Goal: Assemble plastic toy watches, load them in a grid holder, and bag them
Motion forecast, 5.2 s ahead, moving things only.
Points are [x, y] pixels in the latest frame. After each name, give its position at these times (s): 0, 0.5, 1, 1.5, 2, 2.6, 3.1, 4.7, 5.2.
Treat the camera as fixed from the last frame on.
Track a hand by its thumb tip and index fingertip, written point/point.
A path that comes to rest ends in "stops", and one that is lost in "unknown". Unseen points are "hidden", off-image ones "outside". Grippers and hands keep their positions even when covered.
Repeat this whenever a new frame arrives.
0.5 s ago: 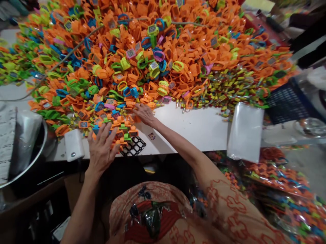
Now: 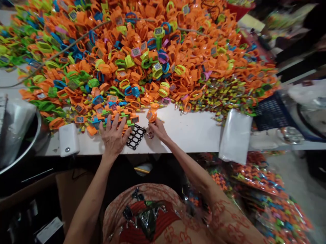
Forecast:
orange toy watch: hidden [153, 127] [136, 138] [128, 138] hidden hidden hidden hidden hidden
orange toy watch: [154, 107] [154, 107] [154, 107] [154, 116] [152, 130] [132, 133] hidden hidden hidden
left hand: [129, 128]/[126, 116] [122, 132]/[123, 123] [123, 132]/[124, 123] [124, 135]/[126, 123] [129, 137]/[132, 127] [130, 137]/[132, 126] [132, 136]/[133, 128] [135, 134]/[139, 123] [133, 140]/[136, 129]

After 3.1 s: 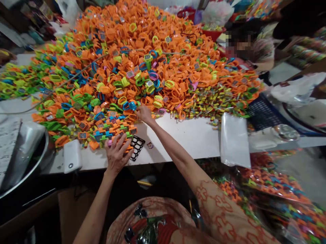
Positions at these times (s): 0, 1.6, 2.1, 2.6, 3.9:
black grid holder with toy watches: [117, 136] [117, 138] [116, 142] [117, 145] [106, 150]
left hand: [132, 149]/[132, 141] [134, 146]/[137, 135] [132, 152]/[134, 141] [130, 152]/[131, 141] [124, 162]/[125, 152]

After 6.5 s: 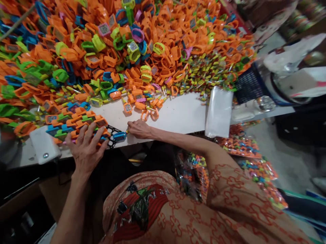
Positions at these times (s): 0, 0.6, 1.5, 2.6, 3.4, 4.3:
black grid holder with toy watches: [83, 128] [85, 130] [86, 125] [84, 121] stops
blue toy watch: [119, 137] [123, 114] [107, 115] [102, 109] [105, 109] [108, 108]
pink toy watch: [149, 95] [149, 95] [155, 88] [116, 132] [107, 134] [109, 133]
blue toy watch: hidden hidden hidden [141, 98] [141, 95] [156, 94]
left hand: [107, 139]/[105, 127] [108, 138]/[105, 126] [108, 125]/[105, 114] [106, 131]/[105, 118] [107, 131]/[108, 120] [107, 131]/[107, 120]
right hand: [134, 128]/[131, 130] [121, 127]/[122, 126] [146, 101]/[145, 100] [115, 139]/[117, 139] [143, 99]/[144, 100] [156, 94]/[158, 93]

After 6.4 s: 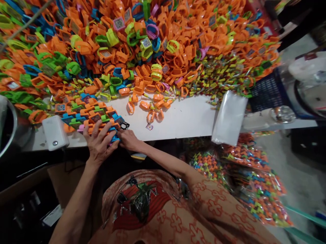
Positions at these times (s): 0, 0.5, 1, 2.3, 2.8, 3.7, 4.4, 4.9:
black grid holder with toy watches: [95, 121] [95, 121] [94, 119] [86, 128] [86, 124] [78, 122] [77, 129] [75, 127]
blue toy watch: [118, 119] [117, 115] [116, 115] [109, 123] [109, 119] hidden hidden hidden
blue toy watch: [114, 138] [114, 128] [115, 134] hidden hidden hidden hidden hidden
orange toy watch: [145, 105] [146, 105] [129, 119] [109, 138] hidden hidden hidden hidden
orange toy watch: [130, 108] [130, 108] [130, 108] [127, 106] [124, 115] hidden hidden hidden
yellow toy watch: hidden hidden hidden hidden hidden hidden [117, 108] [120, 116]
left hand: [116, 138]/[115, 132] [115, 133]/[116, 129] [115, 136]/[115, 131] [113, 142]/[111, 134] [113, 138]/[109, 130] [114, 133]/[115, 123] [113, 132]/[112, 126] [108, 132]/[111, 125]
right hand: [117, 141]/[114, 139] [153, 108]/[150, 107] [126, 126]/[124, 124] [133, 104]/[129, 103] [134, 112]/[131, 113] [117, 130]/[115, 129] [120, 119]/[118, 118] [121, 124]/[117, 124]

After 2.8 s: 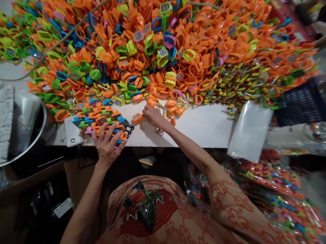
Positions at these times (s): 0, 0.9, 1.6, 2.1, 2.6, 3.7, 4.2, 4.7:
black grid holder with toy watches: [102, 125] [97, 122] [95, 128] [94, 127] [94, 126] [93, 125] [93, 127] [101, 124]
yellow toy watch: hidden hidden [131, 111] [133, 118] [131, 117] [133, 118] [134, 118] hidden
left hand: [125, 139]/[123, 132] [126, 136]/[129, 125] [126, 134]/[126, 129] [122, 134]/[125, 127] [124, 134]/[126, 128] [122, 134]/[125, 127] [124, 133]/[125, 127] [127, 133]/[127, 126]
right hand: [147, 116]/[143, 117] [128, 132]/[127, 131] [133, 121]/[131, 121] [134, 127]/[130, 126] [130, 128]/[129, 128] [127, 128]/[127, 128] [128, 126]/[127, 127] unknown

